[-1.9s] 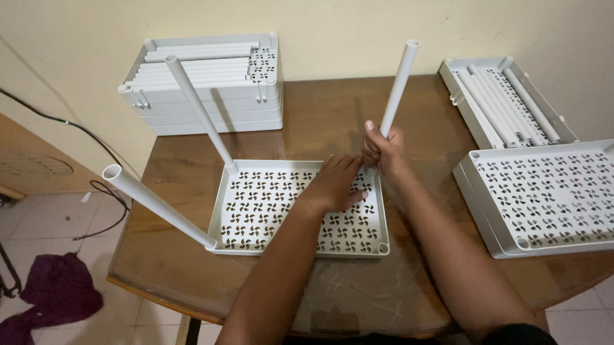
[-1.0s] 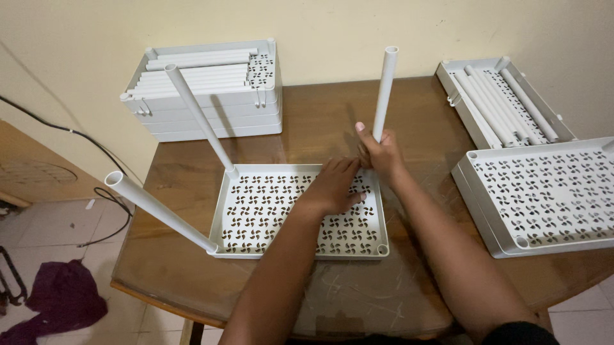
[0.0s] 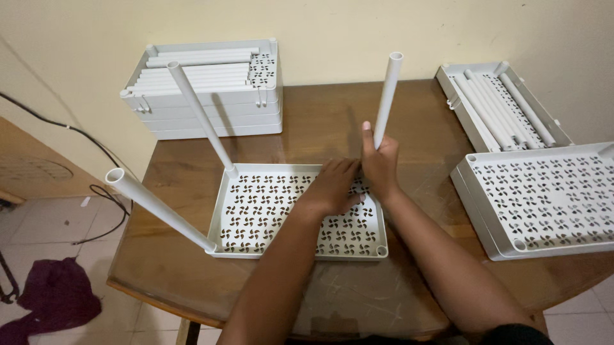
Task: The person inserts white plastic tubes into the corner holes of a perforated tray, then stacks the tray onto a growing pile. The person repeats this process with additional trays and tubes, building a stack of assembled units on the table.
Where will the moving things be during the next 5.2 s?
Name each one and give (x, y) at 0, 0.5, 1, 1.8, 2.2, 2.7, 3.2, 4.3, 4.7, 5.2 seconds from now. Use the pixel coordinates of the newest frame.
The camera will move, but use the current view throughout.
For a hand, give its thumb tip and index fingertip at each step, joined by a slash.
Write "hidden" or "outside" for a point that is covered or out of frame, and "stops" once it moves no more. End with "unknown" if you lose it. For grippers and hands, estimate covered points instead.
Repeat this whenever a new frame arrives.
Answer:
white plastic tube: (383, 114) (386, 111) (392, 110) (396, 112) (428, 85) (466, 55) (486, 53) hidden hidden hidden
left hand: (364, 198)/(358, 161) (365, 198)/(360, 164) (365, 198)/(360, 163) (363, 199)/(360, 161) (363, 200)/(364, 159) (364, 198)/(364, 158) (364, 199)/(363, 160) (365, 199)/(364, 159) (367, 198)/(360, 157) (352, 195)/(332, 168)
right hand: (366, 126)/(367, 152) (363, 129)/(378, 152) (368, 130)/(373, 151) (370, 130)/(379, 154) (391, 115)/(394, 133) (456, 66)/(443, 68) (491, 81)/(490, 74) (420, 107)/(426, 107) (354, 147)/(351, 141) (362, 173)/(350, 168)

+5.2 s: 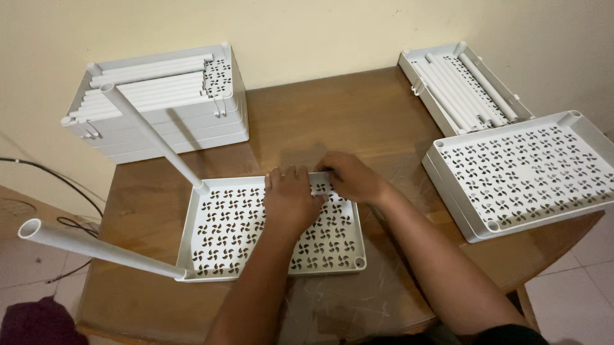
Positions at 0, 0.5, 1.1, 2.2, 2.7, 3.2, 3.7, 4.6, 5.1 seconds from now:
white perforated tray: (272, 226) (300, 220) (323, 221) (336, 228) (329, 211) (329, 212) (326, 223) (327, 255) (329, 258)
white plastic tube: (155, 139) (155, 139) (155, 139) (155, 139) (155, 139) (155, 139) (344, 93) (349, 123) (351, 121)
left hand: (324, 199)/(302, 175) (337, 209)/(321, 170) (334, 214)/(317, 169) (349, 229)/(340, 180) (335, 222)/(323, 180) (332, 214)/(326, 188) (339, 212)/(333, 175) (333, 206)/(333, 161) (332, 209)/(334, 165)
right hand: (333, 176)/(320, 172) (355, 173)/(342, 164) (355, 176)/(344, 167) (369, 187)/(361, 181) (361, 188)/(362, 180) (337, 145)/(351, 107) (343, 124)/(349, 116) (344, 119)/(348, 147) (340, 128)/(360, 149)

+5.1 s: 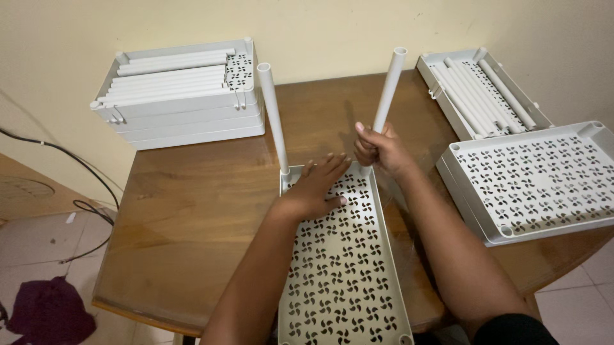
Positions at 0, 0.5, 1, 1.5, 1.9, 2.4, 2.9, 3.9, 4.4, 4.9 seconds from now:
left hand: (346, 204)/(349, 161) (344, 205)/(347, 160) (346, 203)/(348, 159) (345, 221)/(346, 158) stops
right hand: (359, 124)/(377, 146) (366, 127)/(361, 146) (363, 119)/(364, 149) (359, 125)/(362, 145) (360, 121)/(360, 151) (354, 128)/(370, 147) (358, 129)/(359, 148) (355, 126)/(370, 149) (363, 128)/(362, 143) (359, 118)/(362, 147)

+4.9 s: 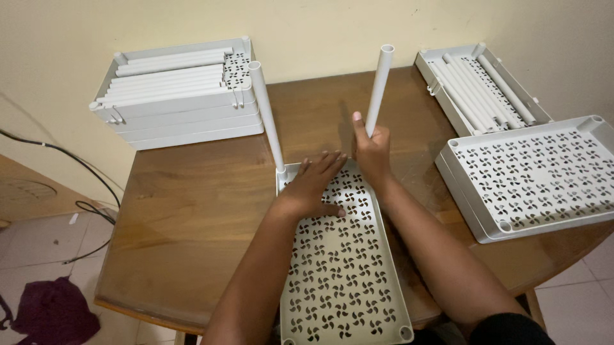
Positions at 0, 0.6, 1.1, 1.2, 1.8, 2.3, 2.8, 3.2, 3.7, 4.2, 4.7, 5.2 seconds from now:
left hand: (342, 221)/(344, 156) (344, 218)/(344, 155) (349, 211)/(346, 158) (352, 208)/(346, 158) (368, 200)/(357, 163) (383, 196)/(358, 160) (382, 198)/(357, 160) (370, 200)/(357, 161) (380, 197)/(356, 158) stops
right hand: (357, 116)/(360, 145) (360, 123)/(357, 134) (358, 121)/(361, 129) (361, 123)/(360, 131) (364, 112)/(367, 141) (360, 112)/(375, 140) (364, 118)/(367, 137) (365, 111)/(365, 136) (360, 104)/(363, 134) (348, 117)/(369, 138) (357, 114)/(365, 139) (350, 117)/(359, 132)

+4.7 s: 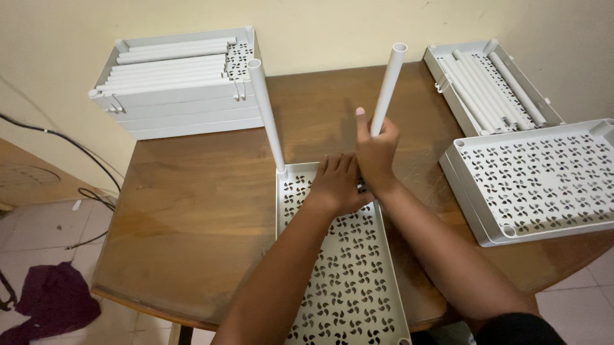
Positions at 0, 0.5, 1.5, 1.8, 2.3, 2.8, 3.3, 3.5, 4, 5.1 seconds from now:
white perforated tray: (336, 252) (334, 250) (324, 203) (325, 195) (325, 180) (326, 172) (324, 173) (324, 171) (338, 169) (348, 164)
white plastic tube: (383, 104) (383, 105) (364, 66) (361, 62) (359, 49) (360, 45) (364, 49) (380, 22) (422, 2) (494, 9)
left hand: (377, 196)/(356, 156) (378, 192)/(355, 155) (353, 147)/(341, 117) (351, 139)/(341, 111) (358, 124)/(341, 102) (349, 124)/(342, 88) (354, 124)/(345, 96) (353, 125)/(347, 98) (369, 121)/(361, 92) (378, 118)/(376, 89)
right hand: (360, 109)/(367, 136) (353, 112)/(361, 128) (345, 79)/(346, 99) (345, 69)/(345, 96) (341, 64)/(345, 84) (344, 61)/(345, 79) (340, 65)/(352, 81) (354, 45)/(365, 68) (416, 35)/(411, 34) (504, 43)/(508, 18)

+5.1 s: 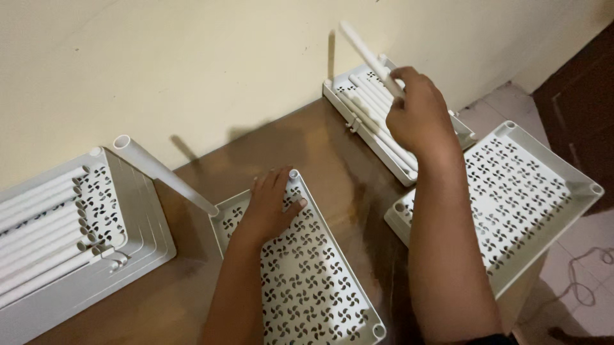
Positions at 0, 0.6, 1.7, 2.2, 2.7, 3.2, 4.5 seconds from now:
white perforated tray: (293, 270) (290, 276) (288, 266) (288, 265) (283, 262) stops
white plastic tube: (379, 69) (376, 112) hidden hidden hidden hidden hidden
white plastic tube: (168, 177) (168, 177) (210, 158) (211, 155) (209, 160) (201, 166) (208, 161)
left hand: (304, 202)/(290, 168) (302, 192)/(290, 163) (214, 229)/(204, 212) (217, 228)/(206, 207) (215, 225)/(207, 213) (213, 226)/(206, 215) (217, 233)/(205, 212)
right hand: (403, 103)/(396, 75) (405, 143)/(394, 118) (143, 162)/(167, 192) (140, 174)/(177, 185) (158, 178)/(180, 197) (162, 183)/(187, 202) (162, 187)/(182, 203)

